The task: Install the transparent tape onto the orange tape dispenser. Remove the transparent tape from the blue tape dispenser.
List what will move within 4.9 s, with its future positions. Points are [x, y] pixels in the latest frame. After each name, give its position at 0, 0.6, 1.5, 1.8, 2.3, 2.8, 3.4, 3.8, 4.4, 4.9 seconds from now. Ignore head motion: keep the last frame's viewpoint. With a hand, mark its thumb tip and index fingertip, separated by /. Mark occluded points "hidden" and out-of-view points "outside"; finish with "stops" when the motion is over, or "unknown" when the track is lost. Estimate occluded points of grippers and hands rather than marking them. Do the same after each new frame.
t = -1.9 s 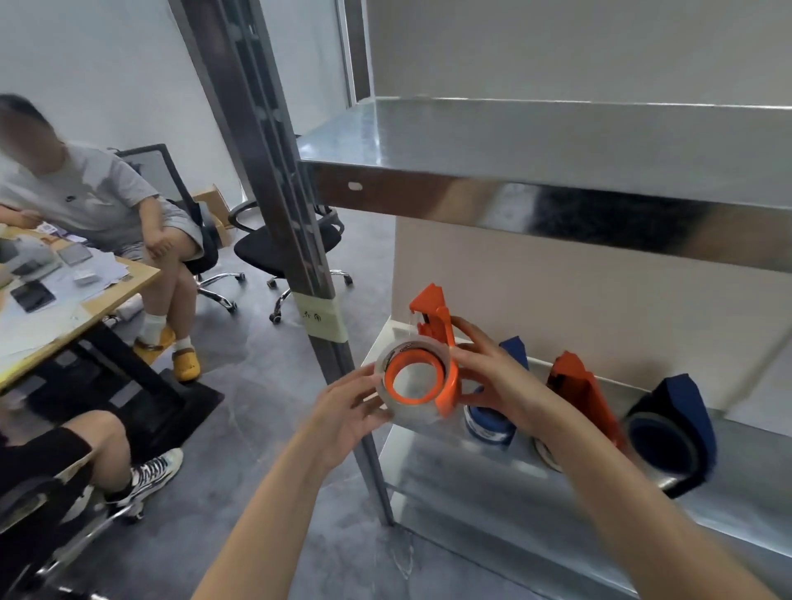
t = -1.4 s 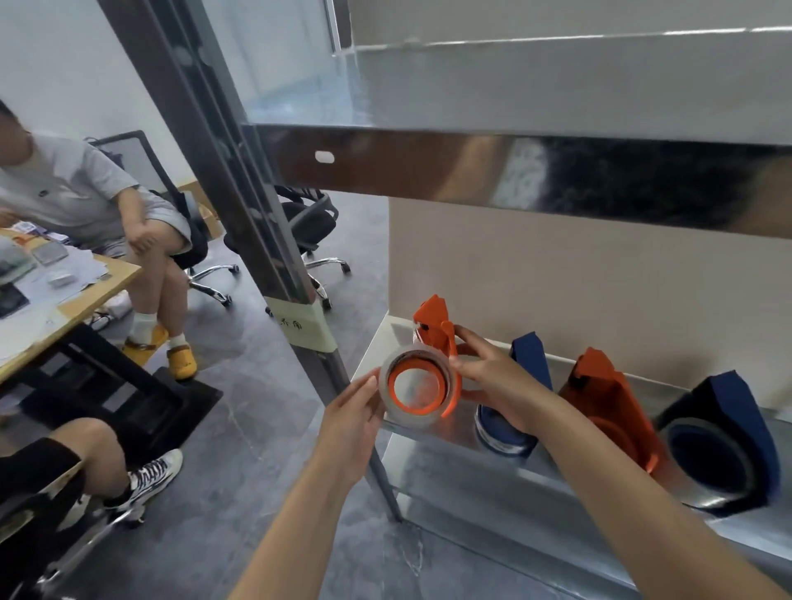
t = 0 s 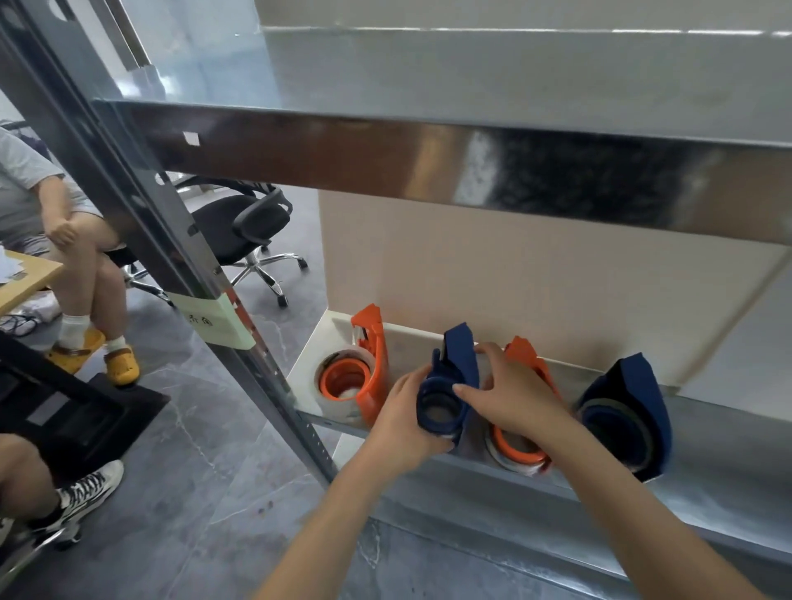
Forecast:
thin transparent tape roll: [437, 422] [428, 424] [458, 309] [479, 303] [627, 313] outside hidden hidden hidden hidden
left hand: [460, 442]/[445, 376] [446, 436]/[430, 385] [440, 317]/[428, 293] [456, 317]/[453, 297] [615, 324]/[611, 297] outside unknown
right hand: [453, 383]/[467, 346] [479, 393]/[474, 342] [493, 308]/[483, 309] [525, 299]/[511, 299] [710, 323]/[688, 321] outside unknown

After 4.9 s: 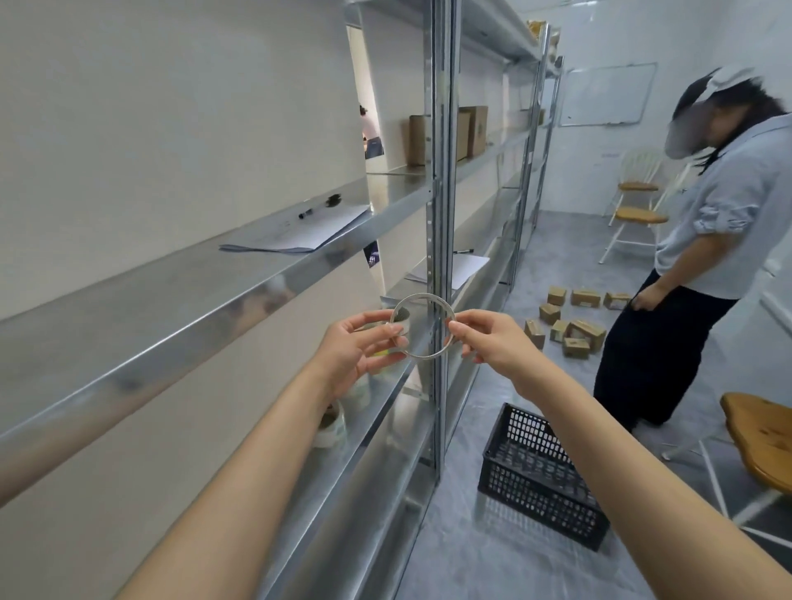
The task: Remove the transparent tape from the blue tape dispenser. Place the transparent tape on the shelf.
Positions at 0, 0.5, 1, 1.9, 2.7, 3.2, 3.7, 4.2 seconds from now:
thin transparent tape roll: [423, 325] [402, 312] [385, 304] [354, 346] [379, 361] [379, 361] [379, 361] hidden
yellow tape roll: [374, 350] [374, 350] [374, 350] [376, 329] [394, 283] [378, 293] [323, 324] [167, 470]
left hand: [399, 332]/[398, 319] [388, 309]/[386, 300] [385, 294]/[381, 289] [354, 333]/[348, 332] [377, 305]/[369, 310] [377, 306]/[369, 304] [321, 341]/[314, 340] [167, 511]/[148, 509]
right hand: [450, 323]/[443, 322] [424, 300]/[419, 302] [410, 282]/[407, 283] [388, 340]/[383, 337] [404, 299]/[403, 296] [389, 292]/[388, 280] [336, 314]/[329, 310] [195, 445]/[179, 432]

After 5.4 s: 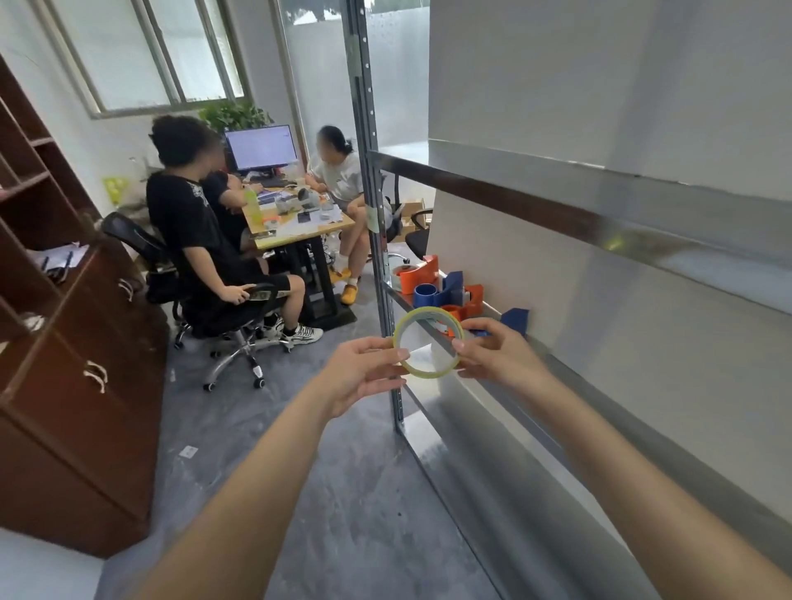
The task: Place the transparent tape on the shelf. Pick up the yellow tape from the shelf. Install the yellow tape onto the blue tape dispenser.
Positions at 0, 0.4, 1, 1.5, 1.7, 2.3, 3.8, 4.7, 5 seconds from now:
blue tape dispenser: [437, 293] [437, 293] [437, 293] [437, 293] [437, 293] [437, 293] [443, 279] [404, 235] [398, 225]
yellow tape roll: [428, 341] [386, 321] [361, 314] [380, 257] [395, 236] [421, 242] [427, 285] [399, 249] [387, 231]
left hand: [409, 357]/[404, 348] [363, 332]/[367, 327] [340, 325]/[344, 321] [364, 262]/[367, 262] [381, 240]/[383, 241] [407, 241]/[411, 247] [410, 274]/[414, 281] [395, 246]/[402, 240] [392, 234]/[399, 232]
right hand: [450, 342]/[455, 329] [403, 322]/[411, 310] [375, 313]/[383, 304] [393, 256]/[398, 252] [408, 234]/[411, 227] [431, 242]/[437, 239] [436, 285]/[453, 278] [409, 235]/[414, 229] [369, 241]/[374, 219]

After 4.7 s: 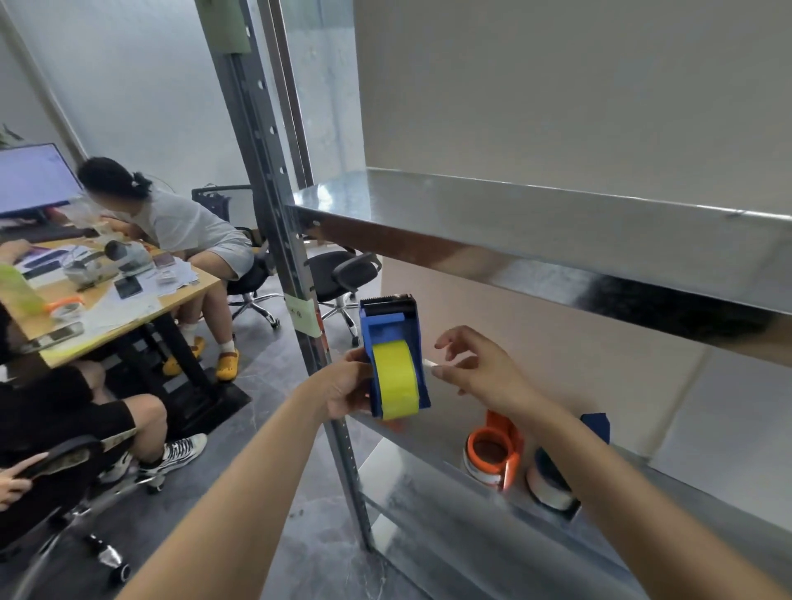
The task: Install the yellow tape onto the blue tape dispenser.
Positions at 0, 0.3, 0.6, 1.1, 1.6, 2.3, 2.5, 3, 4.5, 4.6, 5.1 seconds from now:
blue tape dispenser: [392, 346] [384, 337] [380, 335] [390, 335] [390, 332] [381, 329] [367, 322] [363, 324] [376, 318] [374, 317] [348, 333]
yellow tape roll: [396, 379] [392, 371] [384, 375] [401, 385] [402, 376] [394, 378] [385, 369] [374, 372] [385, 367] [385, 367] [361, 386]
left hand: [387, 374]/[397, 360] [382, 360]/[394, 353] [382, 360]/[390, 350] [385, 355]/[395, 342] [387, 350]/[398, 339] [396, 348]/[402, 346] [380, 334]/[393, 344] [381, 334]/[397, 352] [394, 331]/[410, 349] [392, 328]/[410, 343] [363, 332]/[382, 342]
right hand: [431, 366]/[435, 349] [388, 427]/[383, 373] [387, 394]/[392, 386] [393, 347]/[396, 349] [401, 327]/[404, 333] [396, 332]/[396, 336] [385, 336]/[388, 341] [386, 288]/[393, 293] [388, 225]/[381, 233] [384, 218]/[380, 229] [340, 181]/[339, 192]

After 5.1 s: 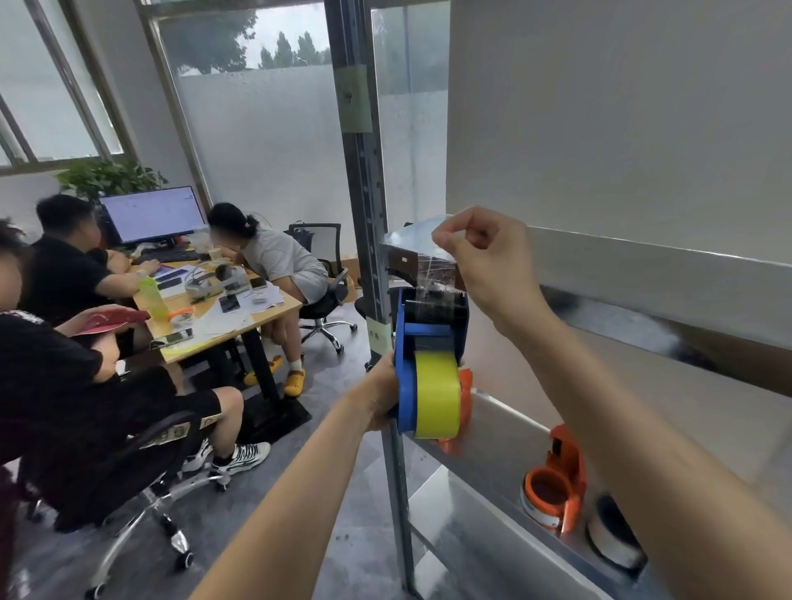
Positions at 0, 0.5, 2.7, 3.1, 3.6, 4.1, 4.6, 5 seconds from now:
blue tape dispenser: [427, 350] [416, 384] [401, 332] [394, 321] [402, 305] [391, 303] [388, 301] [399, 311]
yellow tape roll: [436, 395] [423, 431] [411, 378] [406, 367] [400, 347] [383, 340] [386, 333] [393, 339]
left hand: [439, 352]/[453, 362] [424, 380]/[431, 393] [394, 327]/[408, 331] [391, 320]/[402, 329] [380, 325]/[393, 312] [382, 346]/[369, 302] [376, 329]/[373, 295] [379, 329]/[382, 322]
right hand: [437, 229]/[437, 237] [428, 199]/[431, 205] [422, 343]/[401, 339] [406, 365]/[389, 327] [412, 343]/[407, 311] [409, 331]/[405, 296] [404, 322]/[403, 278] [423, 314]/[415, 289]

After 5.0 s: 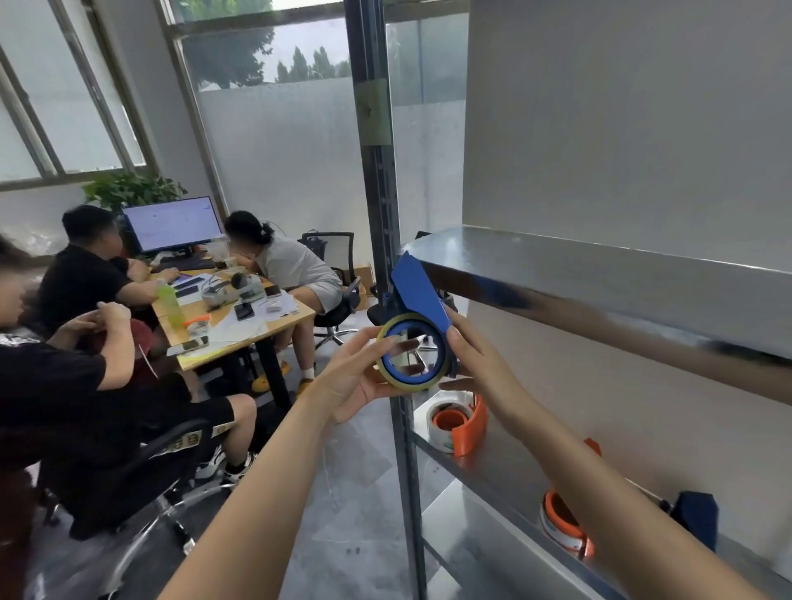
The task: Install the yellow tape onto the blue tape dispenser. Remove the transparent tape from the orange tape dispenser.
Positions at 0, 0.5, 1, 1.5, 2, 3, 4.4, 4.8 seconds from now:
blue tape dispenser: [418, 324] [463, 361] [525, 397] [511, 408] [509, 423] [524, 430] stops
yellow tape roll: [412, 353] [450, 385] [509, 419] [499, 430] [496, 441] [501, 435] stops
orange tape dispenser: [569, 513] [569, 513] [569, 513] [569, 513] [569, 513] [585, 490] [570, 497] [570, 497]
thin transparent tape roll: [561, 534] [561, 534] [561, 534] [561, 534] [566, 536] [578, 539] [592, 446] [649, 457]
left hand: [397, 342]/[400, 334] [437, 366]/[438, 371] [488, 411]/[495, 417] [481, 437]/[486, 433] [477, 465]/[491, 438] [588, 547]/[592, 484] [600, 487]/[604, 415] [627, 456]/[627, 448]
right hand: [443, 328]/[434, 302] [484, 373]/[478, 354] [538, 419]/[531, 413] [522, 436]/[522, 435] [523, 451]/[530, 451] [581, 527]/[595, 497] [610, 444]/[609, 452] [680, 468]/[669, 461]

